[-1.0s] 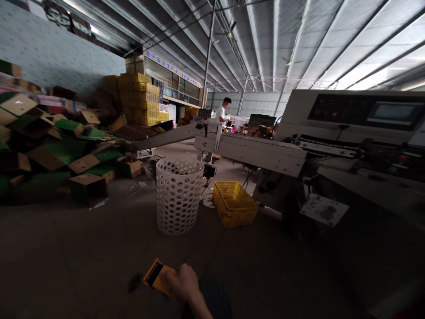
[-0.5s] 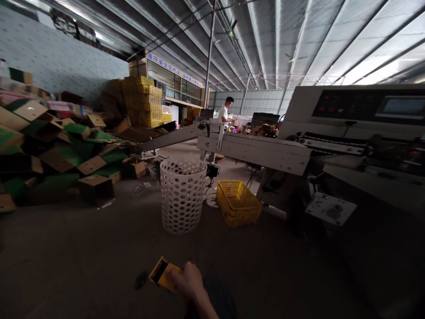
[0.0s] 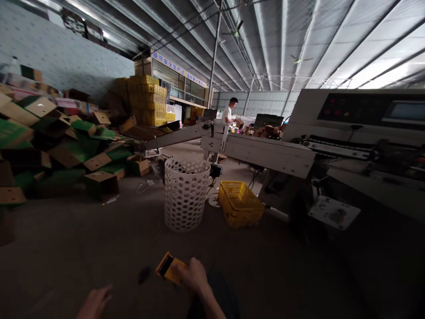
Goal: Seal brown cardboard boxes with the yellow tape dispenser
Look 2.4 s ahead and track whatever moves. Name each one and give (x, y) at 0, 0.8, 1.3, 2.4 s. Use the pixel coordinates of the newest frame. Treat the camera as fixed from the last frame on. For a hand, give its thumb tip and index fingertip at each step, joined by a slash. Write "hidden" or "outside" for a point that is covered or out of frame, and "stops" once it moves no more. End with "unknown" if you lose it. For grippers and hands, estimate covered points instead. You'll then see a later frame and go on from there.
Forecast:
yellow tape dispenser: (172, 269) (170, 269) (169, 268) (144, 266)
right hand: (177, 265)/(184, 270) (174, 264)/(184, 268) (171, 262)/(181, 272) (146, 251)/(151, 272)

